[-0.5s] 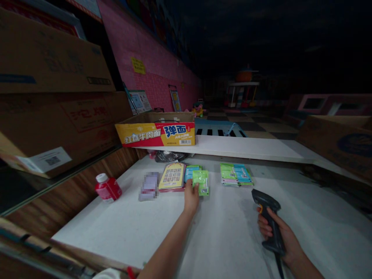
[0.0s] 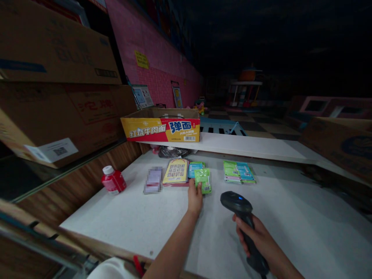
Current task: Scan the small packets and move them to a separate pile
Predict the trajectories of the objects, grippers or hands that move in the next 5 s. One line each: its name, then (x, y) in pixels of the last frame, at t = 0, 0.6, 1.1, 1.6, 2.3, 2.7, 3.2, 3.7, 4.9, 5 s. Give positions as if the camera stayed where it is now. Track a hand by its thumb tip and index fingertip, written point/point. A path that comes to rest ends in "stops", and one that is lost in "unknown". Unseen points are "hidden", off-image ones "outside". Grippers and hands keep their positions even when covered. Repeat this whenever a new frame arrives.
black handheld barcode scanner: (243, 215) (258, 209) (276, 207) (275, 204) (275, 206) (276, 209) (276, 208) (275, 210) (236, 219) (238, 222)
small green packet: (203, 181) (204, 180) (225, 173) (238, 164) (233, 167) stops
small blue packet: (195, 168) (195, 168) (195, 168) (195, 168) (195, 168) (195, 168) (199, 168) (202, 174) (199, 182) (198, 183)
left hand: (200, 183)/(199, 180) (201, 183)/(201, 183) (223, 172)/(221, 171) (242, 166)/(241, 163) (228, 172)/(230, 173) (202, 180)/(203, 180) (205, 177)/(205, 178) (204, 181)/(197, 174) (197, 187)/(196, 185) (197, 187)/(196, 185)
right hand: (235, 216)/(235, 221) (253, 206)/(248, 210) (273, 202)/(266, 205) (273, 199)/(265, 203) (272, 201)/(265, 205) (272, 204)/(266, 205) (271, 204)/(267, 207) (272, 206)/(268, 208) (228, 225)/(228, 228) (230, 226)/(230, 231)

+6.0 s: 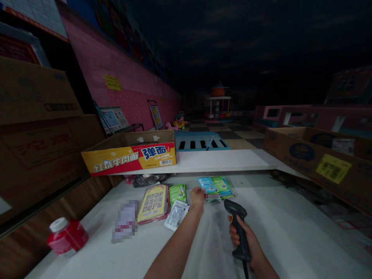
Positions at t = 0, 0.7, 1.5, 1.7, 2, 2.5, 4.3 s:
black handheld barcode scanner: (238, 219) (238, 220) (233, 227) (218, 240) (209, 259) (213, 255) (241, 222)
small white packet: (177, 215) (177, 215) (172, 224) (173, 225) (173, 225) (174, 224) (213, 183)
left hand: (207, 185)/(206, 190) (203, 199)/(206, 199) (173, 231)/(168, 222) (171, 231)/(169, 222) (170, 232)/(169, 221) (171, 231)/(169, 222) (207, 181)/(204, 178)
right hand: (236, 215)/(230, 220) (236, 215)/(231, 219) (226, 224)/(225, 228) (212, 250)/(214, 245) outside/(208, 270) (208, 275)/(211, 266) (241, 220)/(234, 226)

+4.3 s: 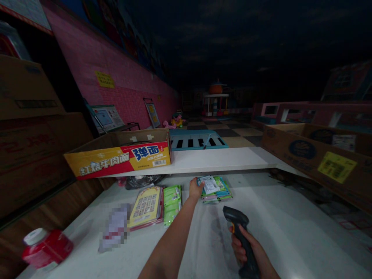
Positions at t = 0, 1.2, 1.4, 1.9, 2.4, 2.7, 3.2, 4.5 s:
black handheld barcode scanner: (239, 227) (241, 230) (241, 229) (242, 231) (237, 235) (214, 252) (213, 258) (244, 224)
small green packet: (173, 195) (173, 195) (175, 195) (177, 199) (175, 213) (174, 215) (172, 216) hidden
left hand: (203, 182)/(200, 179) (183, 208)/(178, 201) (179, 205)/(176, 198) (171, 204)/(170, 197) (173, 222)/(170, 220) (171, 226)/(169, 225) (171, 227)/(170, 227) unknown
right hand: (239, 225)/(231, 231) (239, 229)/(234, 233) (240, 229)/(233, 233) (240, 229)/(234, 232) (233, 234)/(229, 238) (206, 261)/(207, 259) (203, 270)/(207, 274) (245, 223)/(237, 227)

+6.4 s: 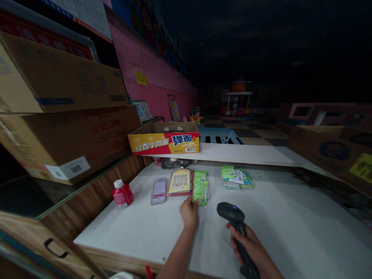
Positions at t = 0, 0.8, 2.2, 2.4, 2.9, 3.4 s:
black handheld barcode scanner: (236, 222) (247, 216) (265, 204) (265, 204) (266, 205) (268, 208)
small green packet: (201, 194) (199, 191) (234, 169) stops
left hand: (196, 200)/(196, 198) (195, 198)/(196, 197) (230, 173)/(228, 173) (226, 172)/(225, 168) (227, 177)/(225, 172) (206, 198)/(204, 190)
right hand: (229, 224)/(229, 227) (240, 214)/(238, 219) (265, 202)/(259, 207) (265, 202)/(258, 208) (265, 203)/(260, 209) (265, 206)/(262, 210)

